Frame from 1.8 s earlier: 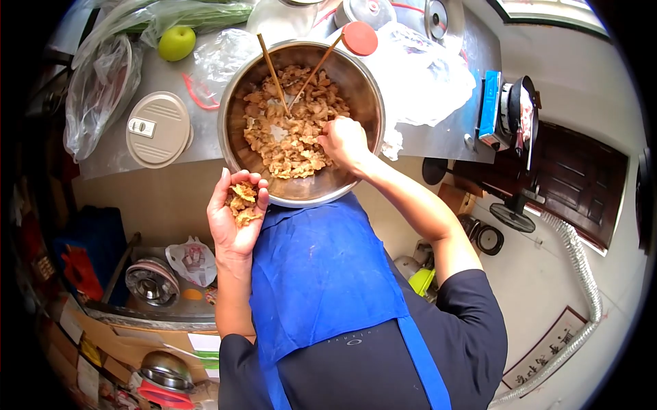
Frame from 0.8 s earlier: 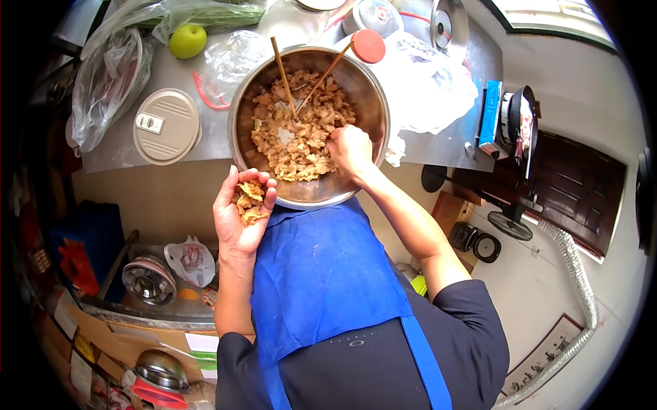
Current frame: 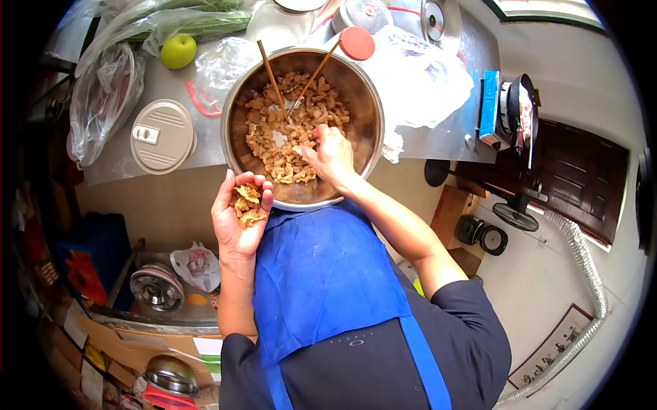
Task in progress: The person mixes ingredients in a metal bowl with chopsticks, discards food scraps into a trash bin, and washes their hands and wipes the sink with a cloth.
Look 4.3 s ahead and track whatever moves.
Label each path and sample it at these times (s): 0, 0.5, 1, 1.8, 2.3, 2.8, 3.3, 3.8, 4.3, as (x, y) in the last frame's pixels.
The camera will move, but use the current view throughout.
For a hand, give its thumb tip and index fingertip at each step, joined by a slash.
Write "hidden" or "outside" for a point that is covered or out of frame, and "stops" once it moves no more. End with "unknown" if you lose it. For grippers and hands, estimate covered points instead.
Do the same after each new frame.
handful of yellow-brown food scraps: (246, 204) (248, 204) (248, 200) (251, 200) (254, 200) (251, 202) (249, 203) (277, 195) (271, 200)
right hand: (303, 149)/(318, 134) (294, 150)/(307, 138) (335, 148)/(334, 147) (328, 129)/(329, 124) (327, 134)/(332, 136) (327, 133)/(333, 138) (328, 132)/(331, 134) (313, 184)/(311, 179) (336, 155)/(335, 150)

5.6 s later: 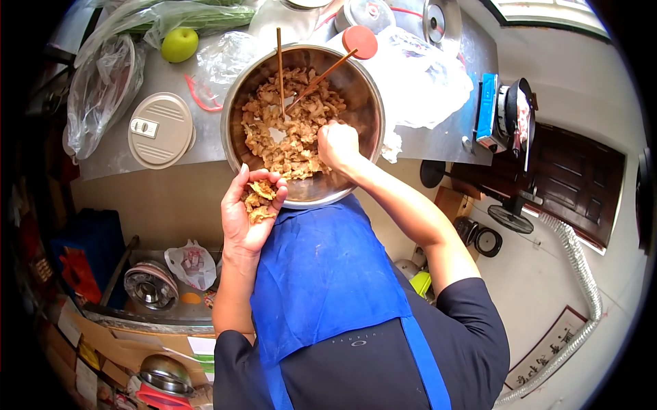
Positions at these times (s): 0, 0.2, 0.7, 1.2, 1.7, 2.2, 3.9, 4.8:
right hand: (323, 137)/(327, 139) (324, 135)/(328, 137) (323, 146)/(312, 136) (326, 130)/(325, 123) (330, 123)/(333, 116) (327, 123)/(327, 119) (305, 111)/(304, 105) (299, 106)/(302, 106)

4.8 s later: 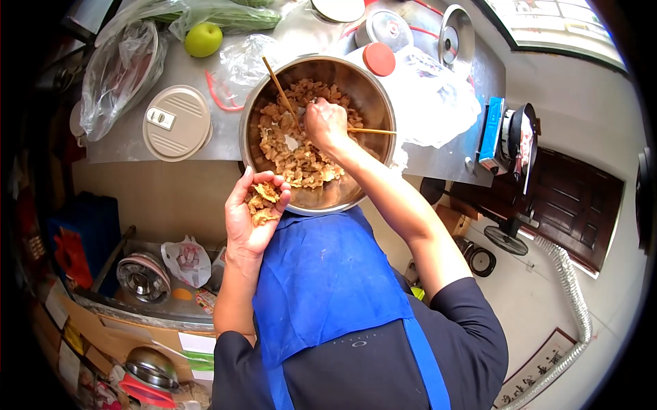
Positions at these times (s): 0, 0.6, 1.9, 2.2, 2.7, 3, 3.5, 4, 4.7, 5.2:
handful of yellow-brown food scraps: hidden (278, 191) hidden (280, 199) (280, 194) (292, 190) (286, 193) (279, 196) stops
wooden chopstick: (355, 130) (355, 130) (355, 130) (355, 130) (355, 130) (355, 130) (355, 130) (355, 130) (336, 142) (319, 161)
marinated meat pieces: (305, 138) (314, 124) (314, 124) (314, 132) (314, 125) (314, 125) (314, 125) (304, 137) (311, 131) (308, 134)
right hand: (315, 115)/(317, 116) (312, 176)/(314, 171) (363, 135)/(366, 136) (361, 114)/(362, 117) (351, 122)/(355, 123) (320, 188)/(324, 180) (352, 137)/(347, 131) (318, 100)/(316, 94) (331, 161)/(336, 156) (331, 132)/(331, 130)

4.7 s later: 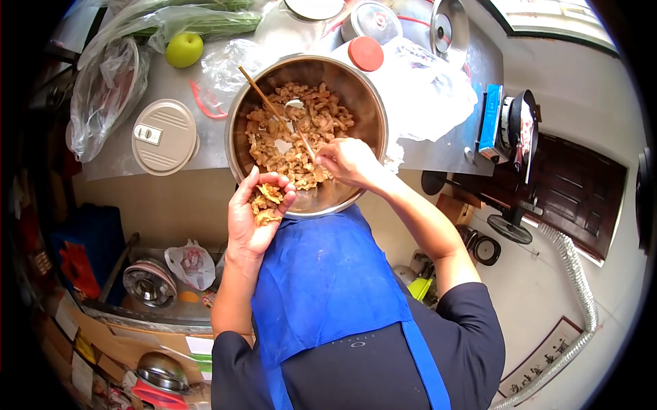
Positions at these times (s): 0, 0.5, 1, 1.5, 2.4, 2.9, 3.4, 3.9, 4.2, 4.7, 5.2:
handful of yellow-brown food scraps: (267, 204) (266, 204) (264, 205) (283, 201) (271, 210) (269, 213) (267, 212) (264, 209) stops
wooden chopstick: (311, 154) (296, 175) stops
left hand: (253, 170)/(270, 179) (252, 170)/(271, 179) (249, 172)/(267, 180) (274, 166)/(295, 175) (262, 176)/(278, 187) (257, 179)/(272, 190) (255, 179)/(270, 189) (252, 176)/(268, 185) stops
right hand: (321, 163)/(326, 157) (320, 132)/(321, 130) (318, 128)/(323, 128) (310, 207)/(309, 202) (341, 160)/(340, 154) (328, 128)/(332, 117) (341, 139)/(342, 127) (345, 173)/(349, 168) (342, 185)/(345, 176) (335, 151)/(328, 139) (333, 133)/(340, 136)

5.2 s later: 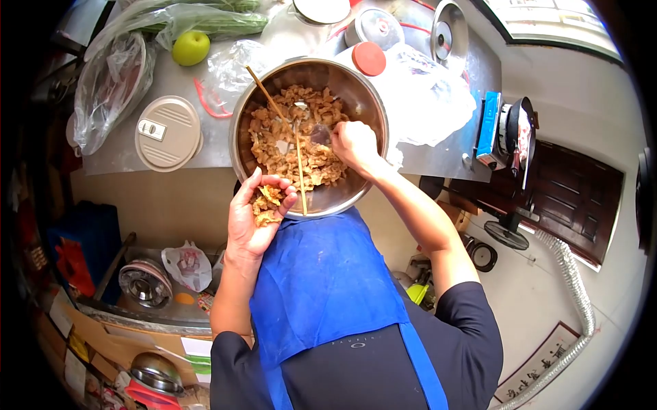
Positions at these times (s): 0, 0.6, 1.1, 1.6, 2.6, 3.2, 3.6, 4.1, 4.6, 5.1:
handful of yellow-brown food scraps: (267, 205) (276, 198) (284, 193) (283, 196) (264, 206) (264, 205) (261, 207) (253, 209) (259, 208) (263, 209)
right hand: (335, 135)/(341, 139) (333, 130)/(337, 130) (323, 170)/(317, 169) (320, 183)/(312, 178) (336, 124)/(329, 115) (317, 127)/(321, 122) (309, 119)/(314, 122) (319, 114)/(324, 110) (308, 141)/(313, 138) (315, 202)/(299, 194)

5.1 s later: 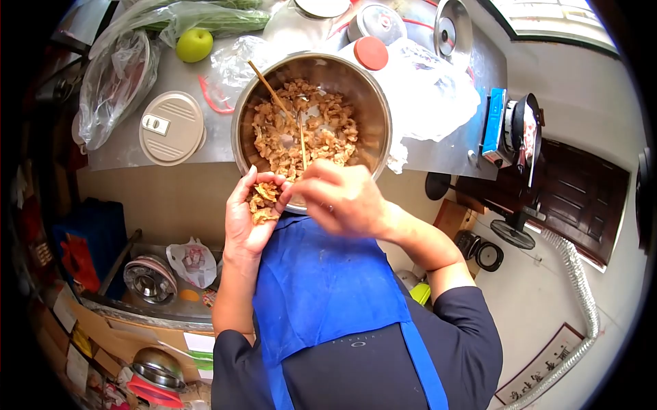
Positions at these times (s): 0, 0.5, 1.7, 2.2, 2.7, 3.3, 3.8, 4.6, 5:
handful of yellow-brown food scraps: (264, 202) (243, 201) (232, 201) (226, 204) (231, 204) (228, 208) (227, 204) (226, 200) (223, 199)
wooden chopstick: (303, 152) (308, 161) (282, 102) stops
left hand: (248, 170)/(266, 177) (228, 170)/(241, 175) (215, 172)/(227, 176) (209, 175)/(221, 179) (213, 174)/(226, 178) (212, 177)/(223, 183) (211, 173)/(221, 178) (209, 170)/(219, 173) (207, 170)/(217, 173)
right hand: (315, 194)/(299, 186) (317, 161)/(307, 154) (349, 142)/(354, 137) (371, 133)/(377, 128) (361, 125)/(363, 112) (306, 98)/(314, 95) (335, 68)/(342, 68) (325, 129)/(328, 123) (298, 177)/(289, 168)

